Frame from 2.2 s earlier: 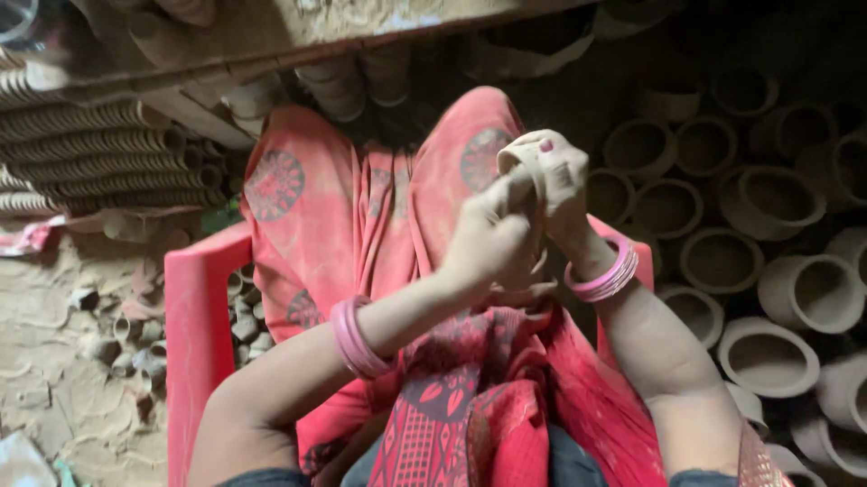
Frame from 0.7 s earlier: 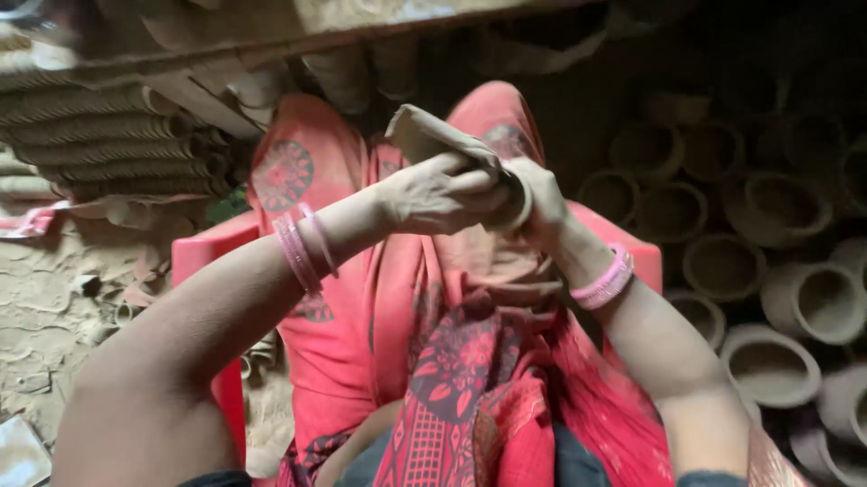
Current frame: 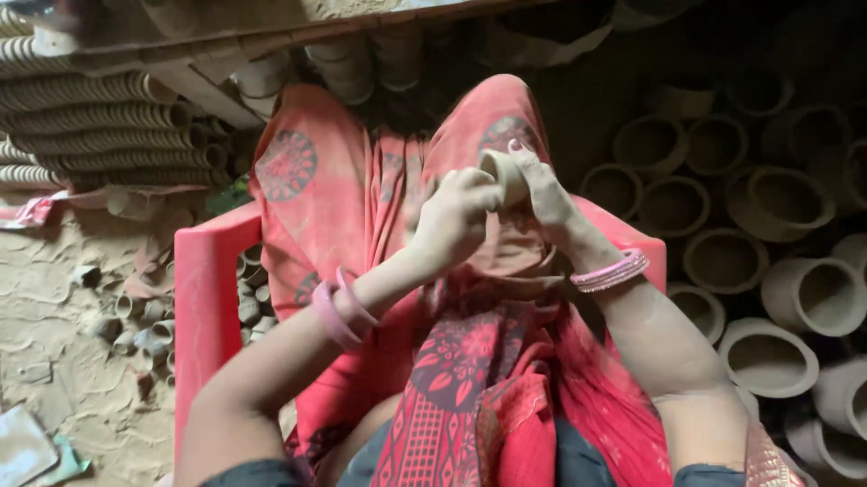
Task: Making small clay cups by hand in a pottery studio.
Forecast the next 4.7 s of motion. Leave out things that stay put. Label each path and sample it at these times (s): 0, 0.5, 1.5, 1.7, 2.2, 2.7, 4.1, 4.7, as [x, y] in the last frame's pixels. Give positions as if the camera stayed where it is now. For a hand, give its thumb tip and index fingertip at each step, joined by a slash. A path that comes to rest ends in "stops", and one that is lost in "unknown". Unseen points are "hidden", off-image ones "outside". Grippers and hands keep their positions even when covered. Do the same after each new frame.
small unglazed clay cup: [504, 177] [511, 185] [546, 162] [537, 163] [518, 175] [528, 185] [539, 138] [533, 156]
worn piece of sandpaper: [423, 176] [424, 158] [423, 200] [423, 203] [415, 213] [436, 180] [420, 204] [421, 203]
left hand: [485, 221]/[505, 207] [478, 205]/[494, 183] [418, 181]/[427, 146] [420, 184]/[428, 153] [411, 182]/[416, 151] [494, 206]/[517, 182] [409, 167]/[416, 144] [425, 180]/[431, 141]
right hand: [518, 156]/[488, 174] [524, 148]/[492, 159] [561, 137]/[511, 157] [553, 142]/[509, 159] [548, 133]/[507, 148] [544, 143]/[510, 162] [579, 117]/[539, 122] [564, 108]/[515, 135]

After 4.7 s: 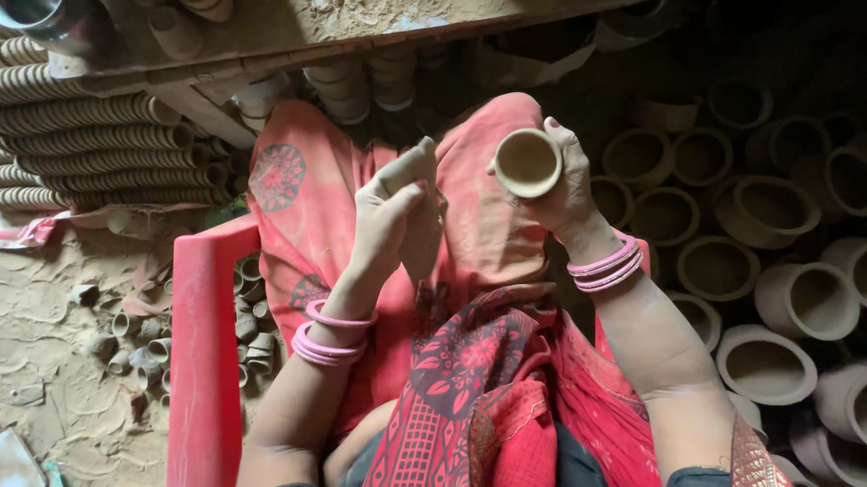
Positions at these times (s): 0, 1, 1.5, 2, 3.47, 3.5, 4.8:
small unglazed clay cup: [527, 164] [537, 152] [542, 116] [540, 141] [524, 168] [525, 168] [516, 180]
worn piece of sandpaper: [419, 210] [432, 151] [444, 182] [437, 193] [427, 172] [427, 177] hidden
left hand: [423, 187]/[429, 150] [505, 215]/[536, 190] [442, 149]/[444, 128] [437, 162]/[440, 131] [507, 189]/[517, 158] [506, 195]/[519, 170] [504, 225]/[527, 206]
right hand: [557, 118]/[509, 144] [557, 117]/[533, 134] [589, 101]/[534, 101] [568, 100]/[508, 123] [545, 135]/[516, 143] [543, 136]/[514, 145] [512, 169]/[502, 162]

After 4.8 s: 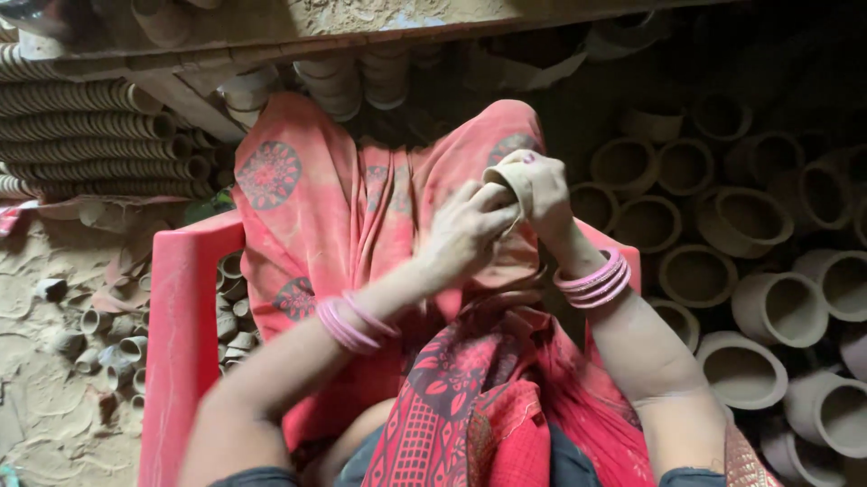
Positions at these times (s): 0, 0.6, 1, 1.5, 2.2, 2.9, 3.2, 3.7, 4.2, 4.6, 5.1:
small unglazed clay cup: [512, 185] [539, 161] [555, 162] [522, 172] [512, 186] [516, 178] [509, 167] [501, 166] [500, 181] [489, 192] [490, 201]
worn piece of sandpaper: hidden [469, 204] [428, 200] [434, 187] [465, 222] [491, 252] [419, 169] [416, 170] [414, 205] [415, 193] hidden
left hand: [497, 229]/[522, 212] [473, 195]/[498, 160] [424, 175]/[441, 139] [438, 192]/[453, 151] [504, 221]/[518, 212] [512, 205]/[525, 197] [494, 194]/[509, 188] [488, 198]/[503, 190] [493, 208]/[512, 201] [482, 220]/[501, 214] [487, 228]/[496, 225]
right hand: [509, 173]/[498, 166] [505, 168]/[526, 146] [590, 138]/[520, 162] [554, 133]/[515, 144] [527, 159]/[492, 176] [526, 163]/[500, 156] [493, 171]/[493, 156] [506, 166]/[491, 171] [515, 151]/[499, 189] [508, 166]/[500, 192] [499, 179]/[501, 197]

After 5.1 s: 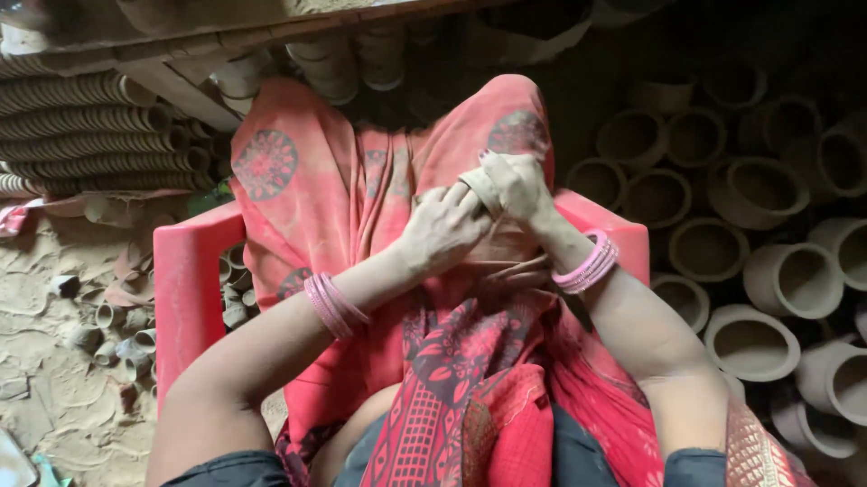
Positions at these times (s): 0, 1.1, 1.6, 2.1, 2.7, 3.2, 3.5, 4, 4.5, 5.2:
small unglazed clay cup: [484, 188] [495, 143] [533, 138] [583, 73] [511, 115] [514, 108] [496, 118] [492, 148] [496, 139] [545, 160]
worn piece of sandpaper: hidden [468, 217] [436, 131] [378, 115] [461, 116] [408, 121] [465, 161] [438, 136] [440, 153] [423, 175]
left hand: [481, 215]/[489, 212] [498, 173]/[506, 174] [448, 117]/[467, 93] [357, 92]/[373, 75] [432, 99]/[446, 69] [373, 100]/[418, 95] [422, 120]/[466, 110] [391, 109]/[445, 96] [393, 114]/[437, 105] [439, 168]/[454, 132]
right hand: [492, 165]/[495, 183] [512, 131]/[499, 145] [564, 107]/[519, 116] [554, 90]/[577, 72] [513, 131]/[508, 103] [508, 139]/[531, 80] [503, 149]/[534, 87] [474, 168]/[530, 107] [482, 170]/[519, 111] [584, 113]/[516, 143]

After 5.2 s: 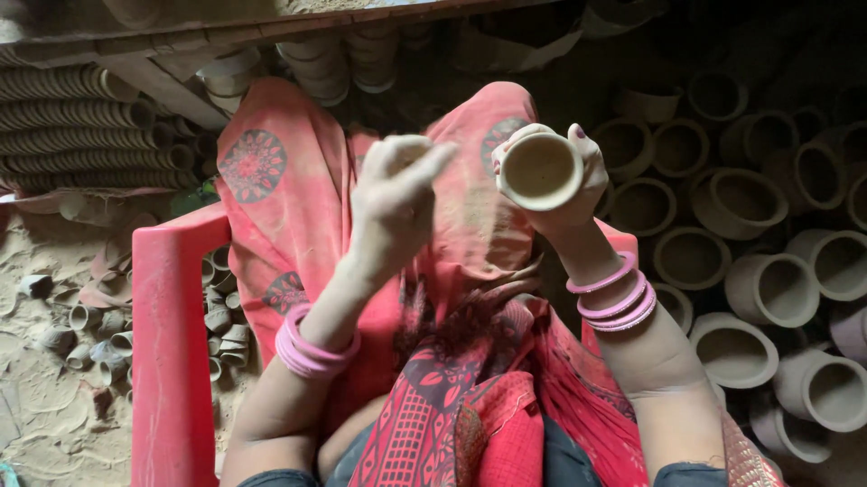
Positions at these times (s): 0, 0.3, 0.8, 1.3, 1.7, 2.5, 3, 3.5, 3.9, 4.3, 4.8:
small unglazed clay cup: [540, 170] [532, 171] [526, 188] [527, 172] [536, 170] [529, 186] [521, 183] [524, 177] [534, 172] [557, 179] [515, 187]
worn piece of sandpaper: [420, 183] [431, 202] [429, 179] [434, 156] [446, 188] hidden hidden [434, 198] [445, 147] [437, 163] [429, 207]
left hand: [436, 176]/[452, 141] [511, 230]/[539, 182] [513, 248]/[533, 197] [509, 223]/[532, 190] [522, 227]/[541, 183] [520, 238]/[529, 225] [521, 242]/[530, 223] [517, 226]/[526, 207] [517, 218]/[535, 201] [429, 187]/[466, 142] [506, 234]/[518, 208]
right hand: [581, 126]/[512, 152] [566, 140]/[503, 162] [501, 180]/[514, 159] [505, 163]/[516, 147] [494, 166]/[506, 156] [500, 172]/[492, 165] [519, 178]/[509, 169] [520, 163]/[511, 158] [519, 171]/[519, 159] [512, 175]/[532, 157] [519, 173]/[509, 169]

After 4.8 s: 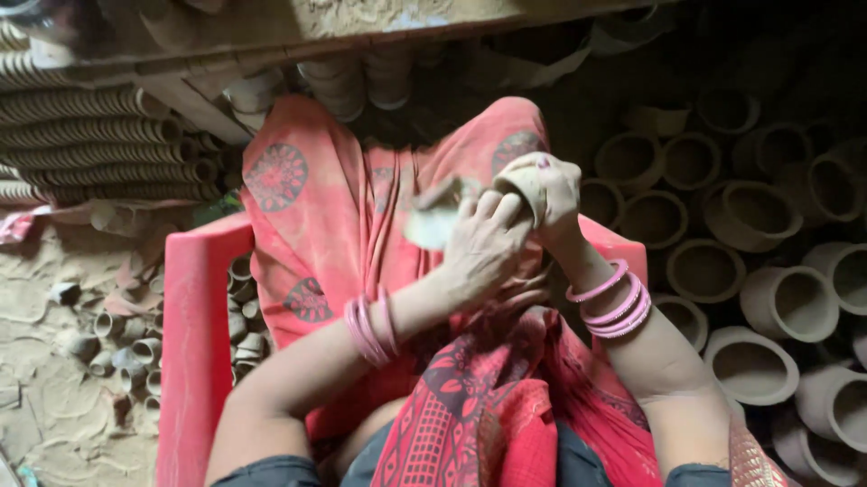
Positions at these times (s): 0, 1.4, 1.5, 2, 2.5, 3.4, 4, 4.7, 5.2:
small unglazed clay cup: [523, 191] [520, 164] [518, 169] [509, 169] [508, 174] [550, 153] [532, 170] [527, 184] [543, 165]
worn piece of sandpaper: [440, 212] [442, 103] [428, 133] [430, 191] [420, 127] [428, 187] [463, 176] [511, 203] [397, 156]
left hand: [516, 237]/[527, 211] [484, 192]/[495, 178] [495, 204]/[510, 186] [509, 212]/[523, 197] [474, 203]/[489, 188] [424, 176]/[424, 142] [463, 191]/[478, 144] [486, 226]/[503, 214] [408, 180]/[412, 137]
right hand: [526, 177]/[517, 174] [526, 134]/[511, 149] [529, 141]/[513, 150] [519, 176]/[505, 162] [549, 166]/[543, 154] [574, 118]/[516, 138] [557, 126]/[512, 147] [504, 188]/[512, 166] [559, 125]/[514, 159]

